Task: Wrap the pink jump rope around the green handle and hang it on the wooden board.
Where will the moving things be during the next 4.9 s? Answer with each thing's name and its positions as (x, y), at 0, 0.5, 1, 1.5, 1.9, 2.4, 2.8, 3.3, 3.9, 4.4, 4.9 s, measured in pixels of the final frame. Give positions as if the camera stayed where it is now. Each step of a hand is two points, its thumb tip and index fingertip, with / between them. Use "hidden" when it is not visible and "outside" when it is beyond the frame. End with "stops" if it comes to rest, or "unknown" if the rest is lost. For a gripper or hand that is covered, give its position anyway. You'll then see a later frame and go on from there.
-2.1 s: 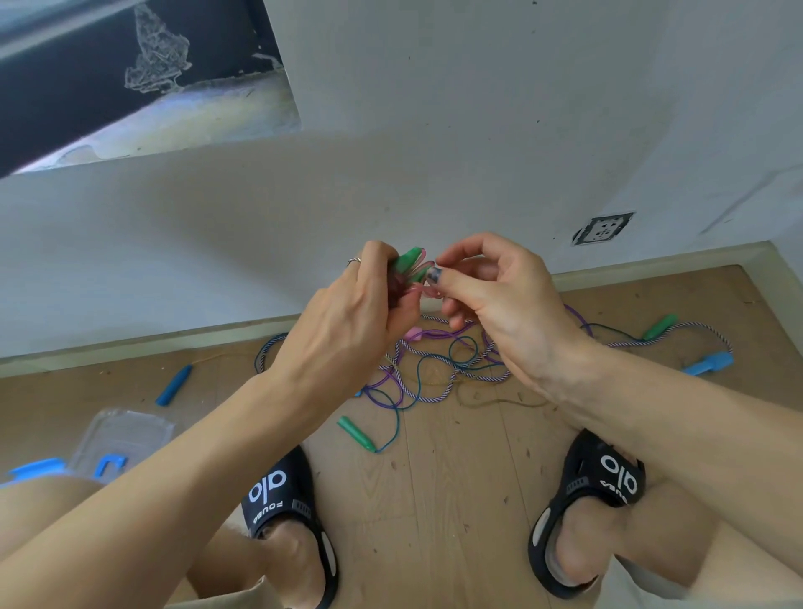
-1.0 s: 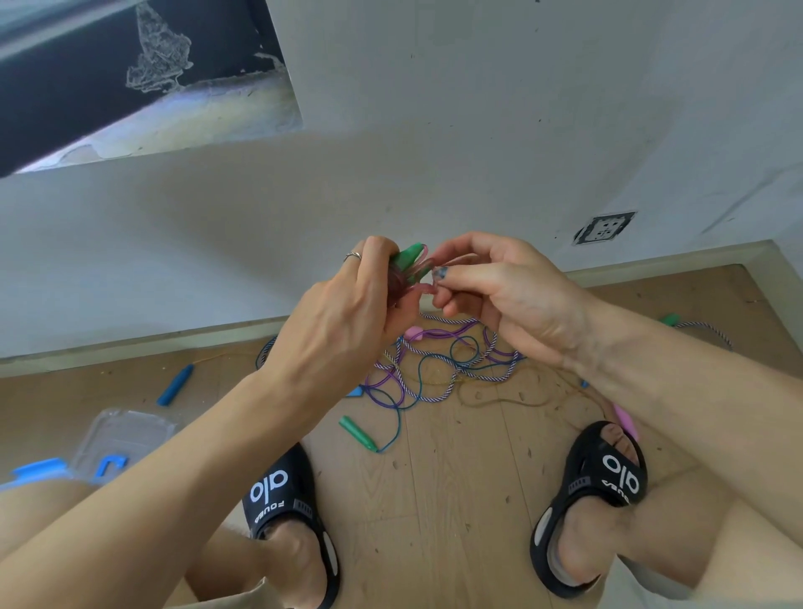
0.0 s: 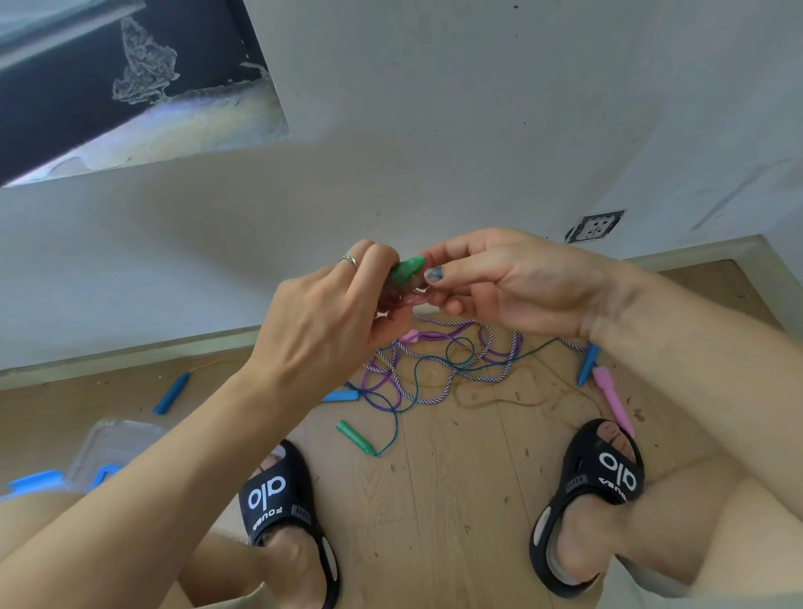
pink jump rope with green handles: (401, 281) (408, 314) (421, 323) (401, 312) (394, 302) (388, 299) (410, 335) (412, 335) (426, 331) (418, 281) (463, 191)
left hand: (413, 295)/(381, 273) (415, 317)/(383, 297) (418, 321)/(384, 307) (411, 315)/(385, 290) (410, 309)/(381, 279) (411, 304)/(380, 275) (420, 340)/(409, 307) (438, 348)/(412, 332) (450, 337)/(412, 330) (436, 294)/(423, 301) (456, 61)/(455, 31)
right hand: (425, 283)/(404, 277) (437, 327)/(417, 321) (448, 335)/(423, 337) (429, 323)/(421, 313) (427, 308)/(427, 286) (426, 293)/(425, 269) (416, 296)/(413, 292) (431, 270)/(438, 266) (426, 260)/(426, 254) (403, 231)/(411, 213) (494, 10)/outside

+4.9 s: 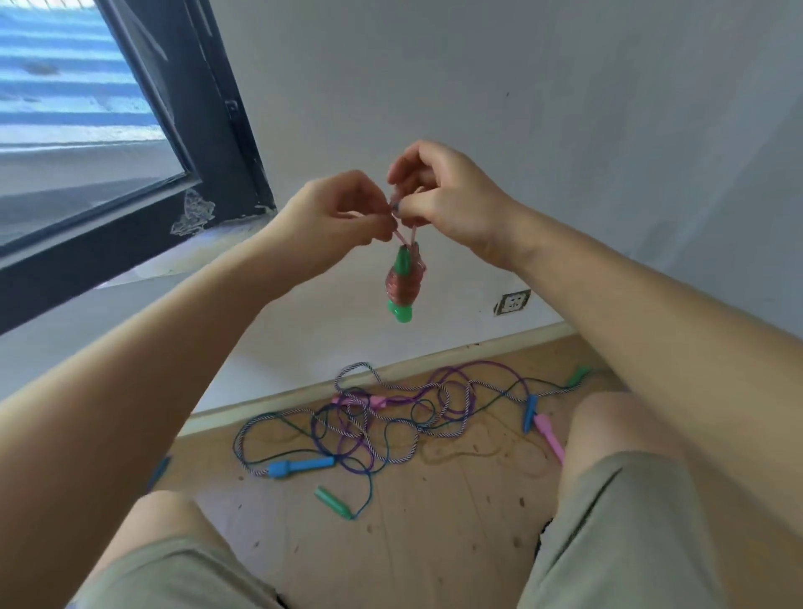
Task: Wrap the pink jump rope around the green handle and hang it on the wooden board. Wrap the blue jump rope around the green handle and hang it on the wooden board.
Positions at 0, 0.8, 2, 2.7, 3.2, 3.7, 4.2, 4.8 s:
pink jump rope with green handles: (403, 283) outside hidden hidden outside hidden hidden hidden
blue jump rope with green handles: (369, 467) (369, 467) (369, 467) (369, 467) (369, 467) (369, 467) (369, 467) (382, 425)
left hand: (388, 229)/(387, 216) outside unknown
right hand: (403, 208)/(392, 185) outside unknown

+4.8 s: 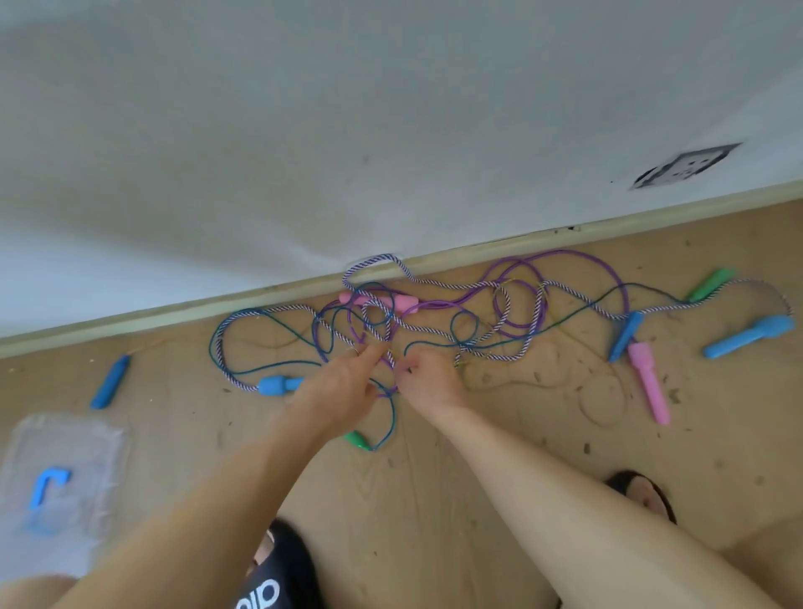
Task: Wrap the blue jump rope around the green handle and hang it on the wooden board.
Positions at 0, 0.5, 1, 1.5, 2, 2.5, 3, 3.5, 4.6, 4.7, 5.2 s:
blue jump rope with green handles: (412, 347) hidden hidden hidden outside hidden outside hidden outside outside hidden
left hand: (366, 383)/(390, 339) (475, 457)/(483, 457) (528, 461)/(444, 520) (404, 377)/(318, 448) (480, 474)/(487, 355) (239, 396)/(196, 405) (506, 463)/(493, 425) (291, 404)/(271, 356) (526, 457)/(488, 500) (480, 449)/(424, 499) (434, 396)/(372, 446)
right hand: (404, 369)/(405, 386) (461, 393)/(524, 464) (587, 403)/(589, 446) (602, 322)/(693, 376) (457, 362)/(433, 453) (572, 346)/(579, 341) (493, 459)/(417, 423) (511, 396)/(523, 406) (536, 383)/(458, 365) (629, 268)/(582, 271) (496, 365)/(475, 296)

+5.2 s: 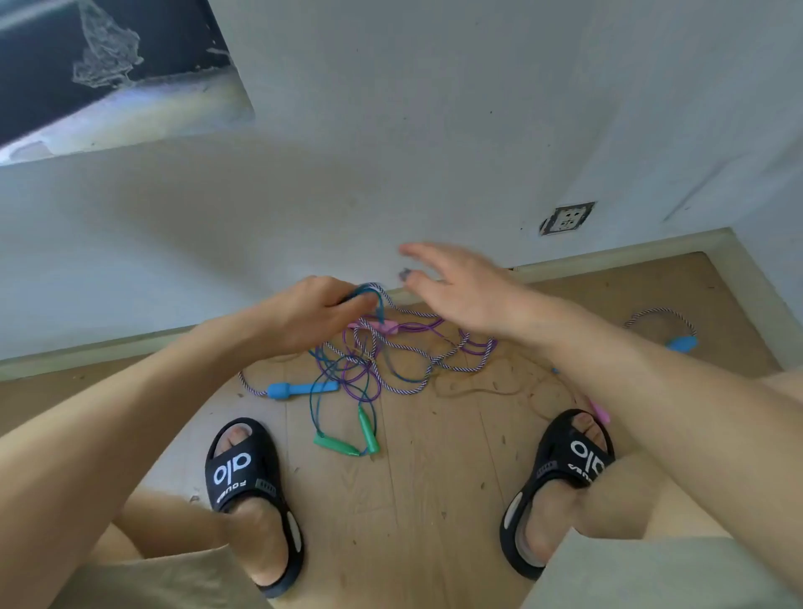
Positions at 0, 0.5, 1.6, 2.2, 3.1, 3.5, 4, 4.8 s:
blue jump rope with green handles: (361, 301) (407, 288) (416, 290) (398, 293) (417, 374) (454, 329) (397, 361) (405, 312)
left hand: (375, 295)/(341, 319) (358, 292)/(319, 306) (346, 290)/(295, 302) (383, 285)/(334, 299) (461, 328)/(414, 327) (464, 335)/(417, 310) (392, 348)/(383, 328) (375, 296)/(345, 318)
right hand: (403, 273)/(401, 253) (485, 258)/(493, 262) (485, 268)/(502, 280) (385, 263)/(406, 305) (435, 317)/(430, 304) (430, 309)/(438, 276) (502, 288)/(481, 250) (410, 271)/(405, 305)

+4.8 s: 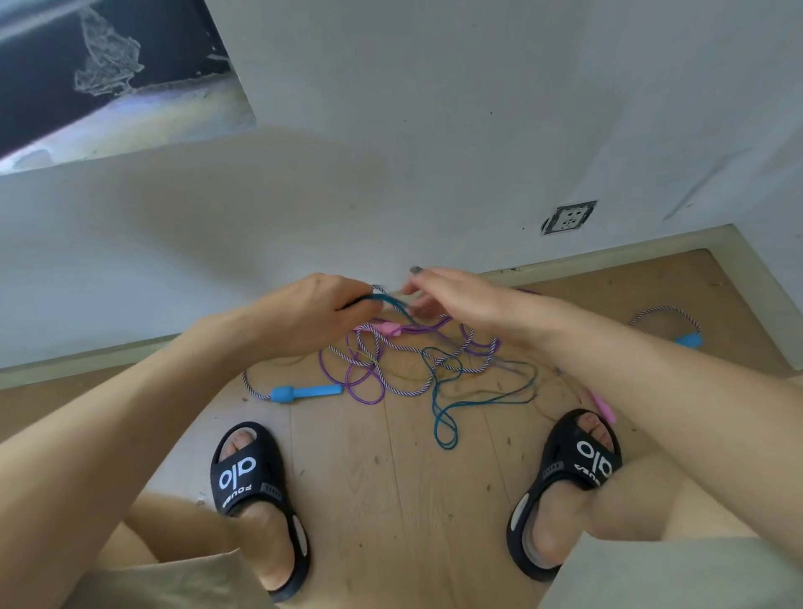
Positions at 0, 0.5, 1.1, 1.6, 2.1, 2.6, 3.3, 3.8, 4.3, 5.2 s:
blue jump rope with green handles: (408, 314) (405, 294) (408, 321) (405, 284) (386, 301) (381, 310) (387, 290) (372, 248) (389, 315) (435, 355)
left hand: (377, 299)/(348, 321) (381, 304)/(358, 326) (363, 298)/(353, 307) (346, 290)/(346, 305) (395, 318)/(366, 311) (395, 323)/(365, 314) (393, 305)/(365, 291) (385, 275)/(363, 288) (400, 338)/(357, 313) (446, 364)/(406, 342)
right hand: (413, 273)/(408, 307) (417, 279)/(428, 295) (397, 292)/(404, 298) (433, 269)/(445, 296) (400, 277)/(421, 294) (386, 286)/(396, 311) (401, 263)/(406, 284) (435, 234)/(442, 264) (397, 331)/(417, 340) (408, 306)/(414, 305)

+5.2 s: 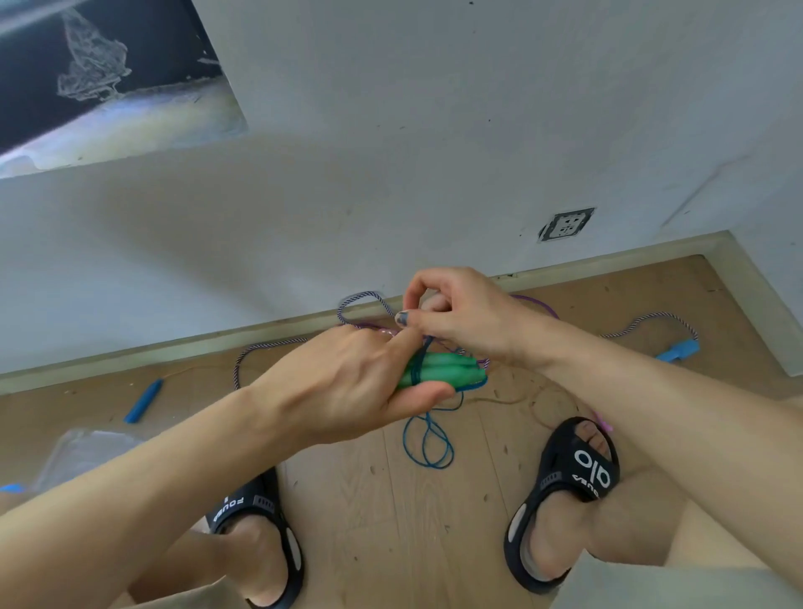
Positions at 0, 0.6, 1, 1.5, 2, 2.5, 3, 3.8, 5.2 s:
blue jump rope with green handles: (433, 370) (356, 287) (393, 315) (405, 358) (411, 347) (400, 312) (367, 284) (410, 346) (407, 348)
left hand: (445, 383)/(403, 357) (367, 286)/(338, 289) (387, 317)/(355, 316) (424, 365)/(376, 366) (423, 362)/(393, 334) (416, 332)/(409, 339) (377, 313)/(384, 306) (426, 361)/(390, 334) (389, 355)/(397, 332)
right hand: (405, 319)/(412, 318) (380, 336)/(391, 366) (406, 277)/(435, 313) (373, 311)/(424, 331) (387, 314)/(408, 348) (406, 325)/(413, 342) (394, 312)/(402, 351) (385, 280)/(433, 316) (386, 284)/(438, 313)

